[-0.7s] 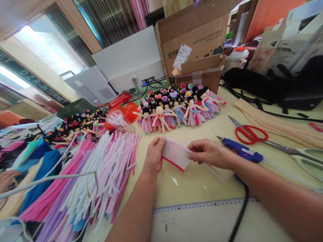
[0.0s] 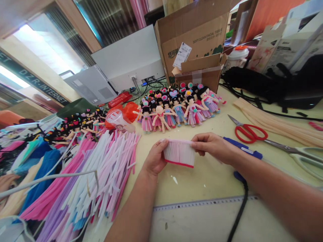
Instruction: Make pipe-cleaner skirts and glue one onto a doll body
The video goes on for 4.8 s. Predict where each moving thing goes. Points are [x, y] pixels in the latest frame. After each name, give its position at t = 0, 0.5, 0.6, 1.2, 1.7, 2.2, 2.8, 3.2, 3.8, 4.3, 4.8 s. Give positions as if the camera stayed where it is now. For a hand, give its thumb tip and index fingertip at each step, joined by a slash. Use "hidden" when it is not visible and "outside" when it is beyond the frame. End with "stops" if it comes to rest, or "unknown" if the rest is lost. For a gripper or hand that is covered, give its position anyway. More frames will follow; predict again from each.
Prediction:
pale pink and white pipe-cleaner skirt with red band: [179, 153] [181, 150] [180, 151] [183, 144] [184, 145] [184, 144] [185, 143] [181, 141] [183, 140] [190, 139] [182, 142]
left hand: [169, 139]/[170, 144] [168, 139]/[166, 142] [166, 139]/[165, 140] [168, 137]/[177, 138] [179, 143]/[177, 145] [180, 144]/[179, 140] [178, 144]/[176, 140] [175, 141]/[173, 138] [176, 142]/[177, 137] [182, 146]/[179, 146] [175, 140]/[173, 145]
right hand: [189, 146]/[193, 150] [192, 137]/[202, 147] [195, 131]/[193, 145] [188, 148]/[185, 142] [187, 145]/[191, 145] [188, 142]/[188, 141] [189, 142]/[188, 138] [193, 144]/[186, 123] [190, 144]/[189, 140] [194, 131]/[201, 141] [189, 142]/[193, 144]

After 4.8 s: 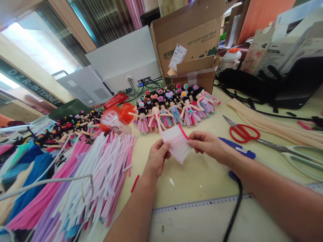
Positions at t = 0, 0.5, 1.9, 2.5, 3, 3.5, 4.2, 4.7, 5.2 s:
pale pink and white pipe-cleaner skirt with red band: [178, 143] [180, 145] [190, 164] [183, 152] [170, 143] [171, 140] [169, 140] [165, 140] [151, 137]
large scissors with pale cream handles: [285, 150] [285, 150] [285, 150] [285, 150] [285, 150] [285, 150] [273, 147] [260, 144] [188, 146]
left hand: [171, 142]/[169, 146] [163, 137]/[169, 146] [176, 146]/[175, 147] [186, 160]/[183, 151] [175, 142]/[170, 136] [171, 140]/[168, 133] [166, 139]/[169, 136] [170, 141]/[167, 138] [155, 137]/[154, 134]
right hand: [185, 143]/[189, 145] [185, 145]/[187, 144] [187, 152]/[186, 154] [190, 148]/[188, 145] unknown

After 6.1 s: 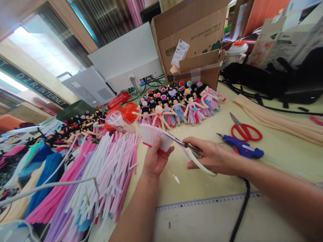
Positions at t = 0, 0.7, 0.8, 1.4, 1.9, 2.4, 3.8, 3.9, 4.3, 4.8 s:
pale pink and white pipe-cleaner skirt with red band: [156, 138] [158, 140] [158, 140] [161, 139] [162, 140] [161, 140] [165, 141] [165, 141] [164, 142] [168, 144]
left hand: [161, 139]/[161, 135] [162, 139]/[163, 136] [162, 139]/[163, 136] [166, 139]/[165, 136] [167, 139]/[167, 137] [166, 139]/[166, 137] [172, 141]/[171, 137] [171, 141]/[171, 137] [163, 137]/[164, 135] [170, 140]/[169, 136]
right hand: [187, 166]/[181, 147] [184, 159]/[181, 155] [184, 158]/[182, 156] [185, 159]/[181, 148] [184, 158]/[178, 148] [183, 158]/[176, 149] [183, 157]/[177, 150] [183, 156]/[177, 150] [183, 159]/[178, 150] [184, 158]/[180, 148]

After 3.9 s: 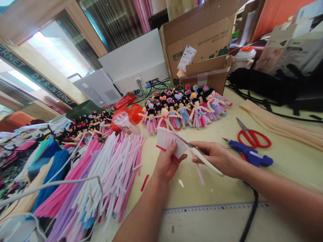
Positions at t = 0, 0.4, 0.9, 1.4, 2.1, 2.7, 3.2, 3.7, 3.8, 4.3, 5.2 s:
pale pink and white pipe-cleaner skirt with red band: [171, 143] [169, 145] [174, 146] [174, 146] [176, 150] [177, 156] [179, 158] [180, 159] [180, 160] [183, 160] [183, 161]
large scissors with pale cream handles: [194, 149] [193, 151] [194, 150] [194, 150] [195, 152] [194, 155] [195, 155] [196, 155] stops
left hand: [177, 143]/[177, 140] [169, 139]/[169, 138] [176, 142]/[174, 139] [175, 142]/[174, 139] [166, 141]/[166, 139] [173, 145]/[172, 146] [175, 147]/[174, 148] [175, 147]/[174, 148] [174, 146]/[173, 148] [179, 148]/[179, 148] [178, 148]/[176, 149]
right hand: [189, 159]/[183, 153] [189, 162]/[184, 153] [190, 161]/[186, 151] [190, 160]/[184, 153] [192, 162]/[185, 155] [193, 168]/[185, 157] [193, 169]/[185, 160] [194, 168]/[185, 159] [195, 168]/[186, 158] [197, 168]/[188, 157] [197, 166]/[188, 157]

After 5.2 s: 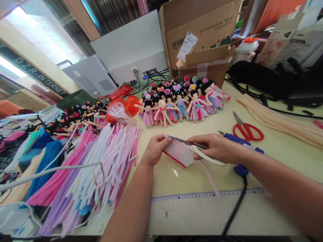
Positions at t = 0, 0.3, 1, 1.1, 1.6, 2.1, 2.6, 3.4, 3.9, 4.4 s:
pale pink and white pipe-cleaner skirt with red band: [178, 152] [182, 154] [183, 155] [183, 155] [182, 155] [184, 156] [185, 157] [188, 160] [181, 157] [184, 158]
large scissors with pale cream handles: [193, 147] [193, 147] [193, 147] [193, 147] [192, 146] [192, 147] [192, 147] [193, 148] [229, 132] hidden
left hand: [174, 139]/[172, 141] [176, 141]/[175, 142] [178, 143]/[175, 144] [178, 143]/[175, 145] [177, 141]/[176, 143] [179, 142]/[179, 143] [179, 144]/[180, 144] [182, 144]/[178, 148] [177, 140]/[178, 144] [183, 144]/[180, 141]
right hand: [192, 157]/[183, 148] [192, 157]/[184, 147] [192, 158]/[183, 149] [192, 158]/[183, 149] [191, 157]/[183, 147] [190, 157]/[183, 149] [190, 157]/[183, 147] [191, 156]/[184, 149] [228, 138]/[223, 127] unknown

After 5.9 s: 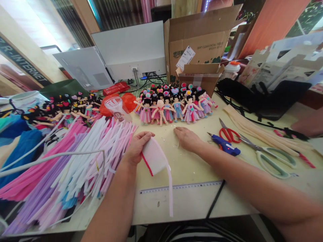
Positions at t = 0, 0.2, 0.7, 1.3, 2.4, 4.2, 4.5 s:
pale pink and white pipe-cleaner skirt with red band: [154, 156] [155, 156] [157, 156] [157, 157] hidden [168, 128] [166, 123]
large scissors with pale cream handles: [261, 152] [261, 152] [261, 152] [261, 152] [261, 152] hidden [281, 140]
right hand: [181, 137]/[174, 134] [181, 148]/[173, 146] [182, 156]/[172, 144] [179, 151]/[177, 153] [204, 61]/[206, 63] unknown

